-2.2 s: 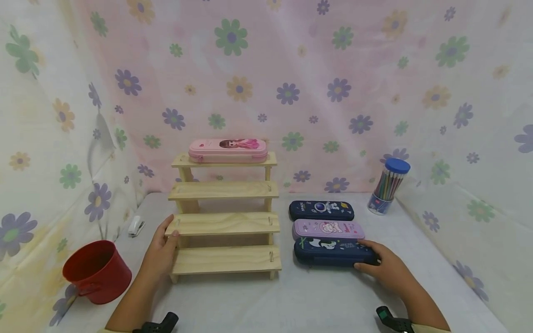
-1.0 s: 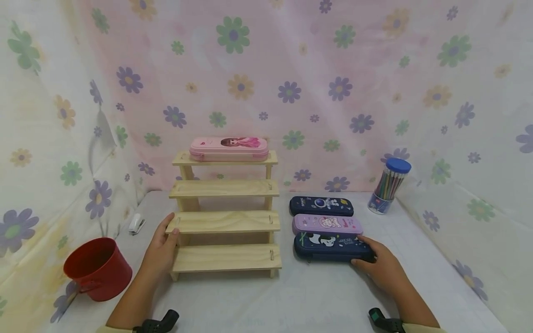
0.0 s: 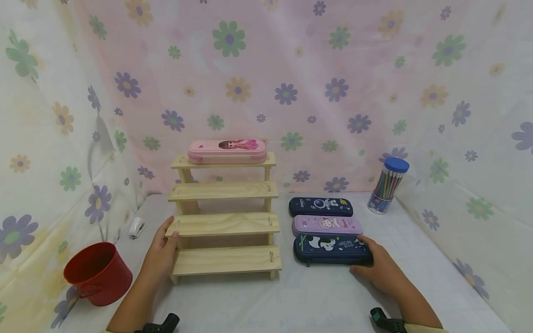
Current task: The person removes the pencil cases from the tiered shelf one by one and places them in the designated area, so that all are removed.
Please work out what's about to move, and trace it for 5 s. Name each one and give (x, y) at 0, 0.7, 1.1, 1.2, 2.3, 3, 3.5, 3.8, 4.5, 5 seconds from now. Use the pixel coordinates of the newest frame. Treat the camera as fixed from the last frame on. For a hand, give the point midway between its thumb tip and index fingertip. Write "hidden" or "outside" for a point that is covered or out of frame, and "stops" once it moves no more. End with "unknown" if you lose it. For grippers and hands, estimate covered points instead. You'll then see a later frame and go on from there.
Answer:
right hand: (358, 253) (348, 244) (334, 239) (329, 240) (279, 218) (271, 169) (257, 147) (252, 143) (251, 149) (254, 153)

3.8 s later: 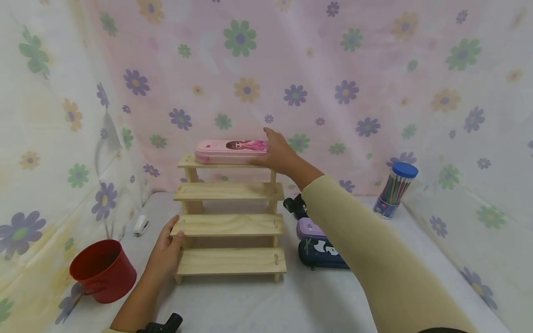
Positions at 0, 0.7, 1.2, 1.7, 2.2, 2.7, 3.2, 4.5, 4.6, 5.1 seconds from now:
pink pencil case with girl picture: (234, 151) (233, 152) (235, 155) (237, 161) (240, 171) (261, 182) (279, 189) (317, 229) (320, 233) (336, 248)
right hand: (260, 144) (258, 150) (261, 154) (264, 160) (269, 172) (287, 190) (305, 197) (342, 233) (346, 236) (360, 249)

